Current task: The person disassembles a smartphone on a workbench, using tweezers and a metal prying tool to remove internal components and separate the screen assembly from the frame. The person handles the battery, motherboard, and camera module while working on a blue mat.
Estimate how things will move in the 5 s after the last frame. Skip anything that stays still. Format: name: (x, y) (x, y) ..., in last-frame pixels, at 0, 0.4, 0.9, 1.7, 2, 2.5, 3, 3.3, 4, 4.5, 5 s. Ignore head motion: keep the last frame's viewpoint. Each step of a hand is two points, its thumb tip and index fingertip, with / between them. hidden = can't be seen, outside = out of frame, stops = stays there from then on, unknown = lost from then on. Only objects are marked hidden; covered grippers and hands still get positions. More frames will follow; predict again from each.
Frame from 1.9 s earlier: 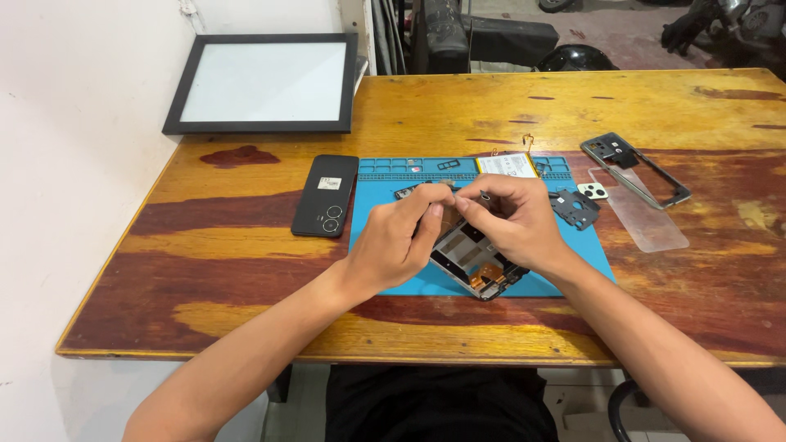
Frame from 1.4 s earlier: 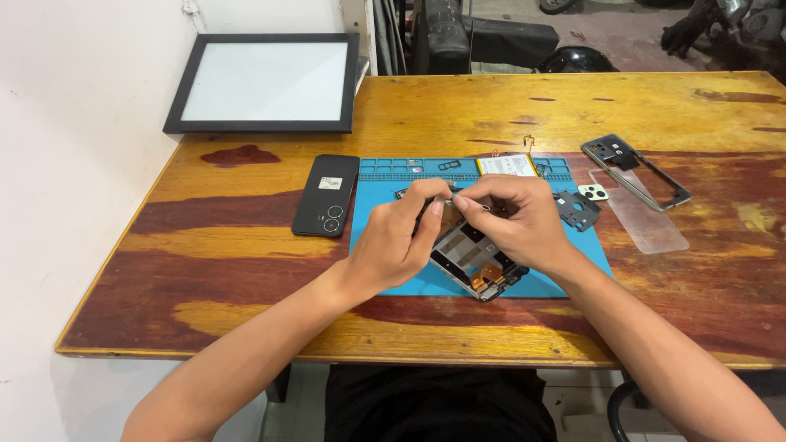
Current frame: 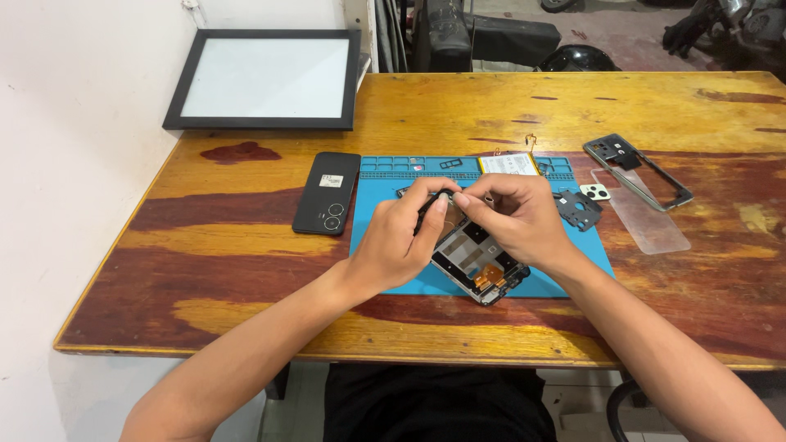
opened smartphone chassis with orange flex cable: (470, 252) (471, 250) (471, 250) (470, 249) (472, 250) (473, 249) (474, 237) (470, 228) (462, 225) stops
metal tweezers: (489, 199) (486, 191) (484, 188) (482, 183) (486, 184) (487, 183) (502, 178) (503, 180) (509, 222) stops
left hand: (445, 202)/(452, 190) (445, 204)/(453, 190) (447, 203)/(454, 191) (447, 205)/(453, 191) (449, 207)/(453, 194) (448, 204)/(457, 187) (457, 210)/(444, 166) (472, 243)/(466, 172) (466, 280)/(450, 180) (465, 283)/(453, 182) (467, 269)/(455, 175)
right hand: (463, 201)/(458, 206) (461, 200)/(457, 208) (459, 201)/(457, 207) (457, 207)/(462, 208) (459, 208)/(470, 210) (462, 209)/(472, 211) (479, 194)/(468, 189) (479, 191)/(470, 184) (460, 205)/(458, 182) (464, 203)/(457, 184) (471, 200)/(457, 181)

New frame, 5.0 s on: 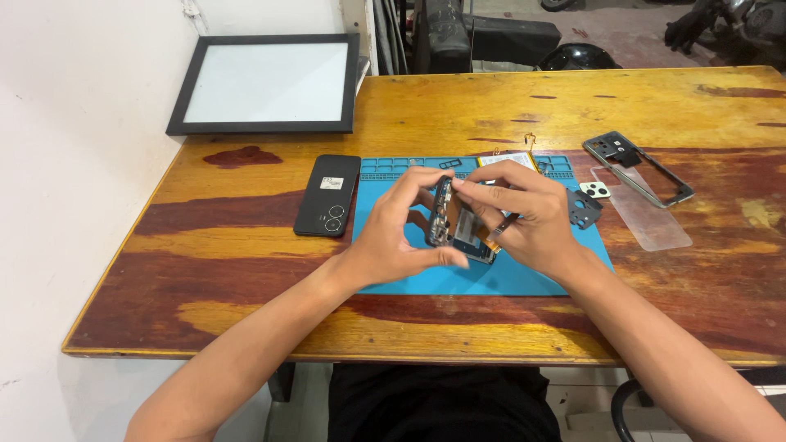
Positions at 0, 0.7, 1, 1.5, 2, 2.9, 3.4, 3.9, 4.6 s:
metal tweezers: (505, 225) (527, 203) (522, 203) (521, 198) (534, 184) (532, 183) (528, 179) (524, 177) (514, 182)
left hand: (465, 268)/(452, 176) (446, 205)/(447, 170) stops
right hand: (468, 200)/(454, 181) (471, 194)/(467, 181) (469, 195)/(466, 189) (467, 193)/(465, 188) (470, 190)/(468, 189) (469, 195)/(470, 195) (466, 196)/(468, 194) (466, 199)/(468, 195) (466, 193)/(459, 187)

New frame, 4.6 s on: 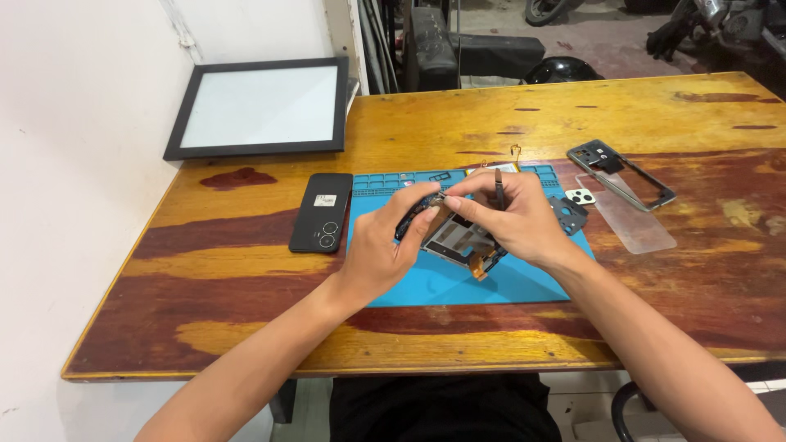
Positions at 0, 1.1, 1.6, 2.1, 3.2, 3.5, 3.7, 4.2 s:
metal tweezers: (499, 190) (493, 194) (490, 198) (485, 213) (481, 216) (480, 215) (480, 214) (482, 207)

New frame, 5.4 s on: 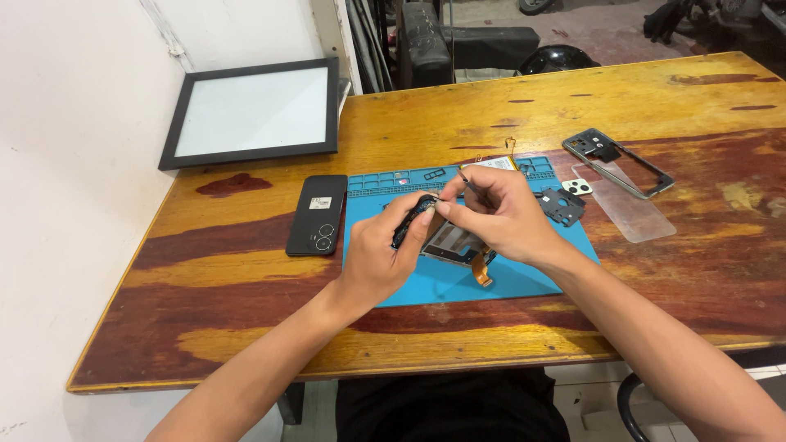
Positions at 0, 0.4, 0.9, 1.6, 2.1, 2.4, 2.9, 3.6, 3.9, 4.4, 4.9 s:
opened smartphone chassis with orange flex cable: (447, 233) (449, 234) (452, 233) (447, 230) (446, 228) (445, 228) (446, 229) (435, 250) (433, 252) (435, 258) (435, 261)
metal tweezers: (473, 188) (473, 188) (478, 192) (480, 201) (484, 198) (484, 201) (483, 203) (475, 213) (470, 215) (466, 209) (466, 207)
left hand: (431, 215)/(434, 196) (430, 216)/(434, 191) (431, 214)/(434, 190) (417, 204)/(419, 188) (414, 201)/(415, 187) (415, 201)/(416, 187) (415, 204)/(411, 176) (406, 197)/(412, 176) (410, 198)/(414, 179) (410, 201)/(417, 181) (418, 207)/(426, 188)
right hand: (443, 209)/(447, 205) (444, 211)/(448, 206) (448, 206)/(443, 204) (452, 213)/(448, 203) (462, 216)/(449, 201) (464, 214)/(454, 203) (467, 213)/(456, 200) (449, 221)/(443, 221) stops

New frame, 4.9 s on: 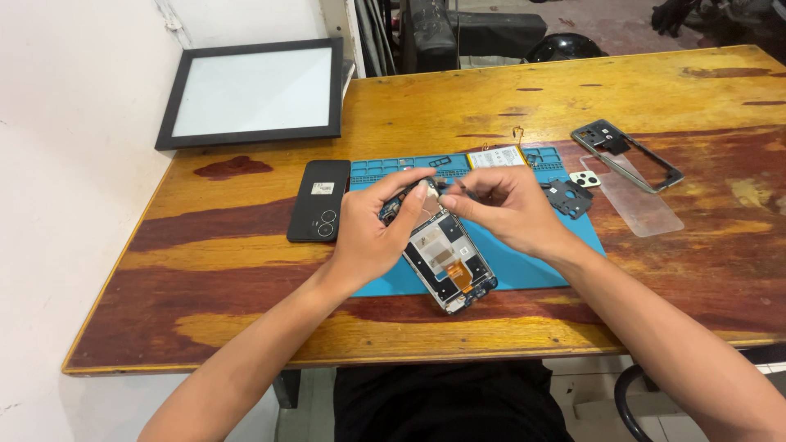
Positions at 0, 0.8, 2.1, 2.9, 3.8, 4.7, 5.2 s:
opened smartphone chassis with orange flex cable: (438, 248) (447, 251) (448, 245) (444, 247) (446, 229) (447, 247) (444, 247)
metal tweezers: (472, 194) (475, 182) (474, 180) (485, 225) (493, 254) (501, 267) (500, 270)
left hand: (424, 191)/(432, 172) (430, 197)/(442, 184) (427, 205)/(429, 173) (424, 199)/(427, 185) (451, 280)/(441, 174) (445, 312)/(433, 196) (443, 309)/(436, 195)
right hand: (449, 204)/(450, 209) (452, 194)/(449, 199) (450, 196)/(444, 197) (443, 213)/(439, 186) (444, 268)/(447, 179) (446, 297)/(450, 198) (444, 295)/(450, 200)

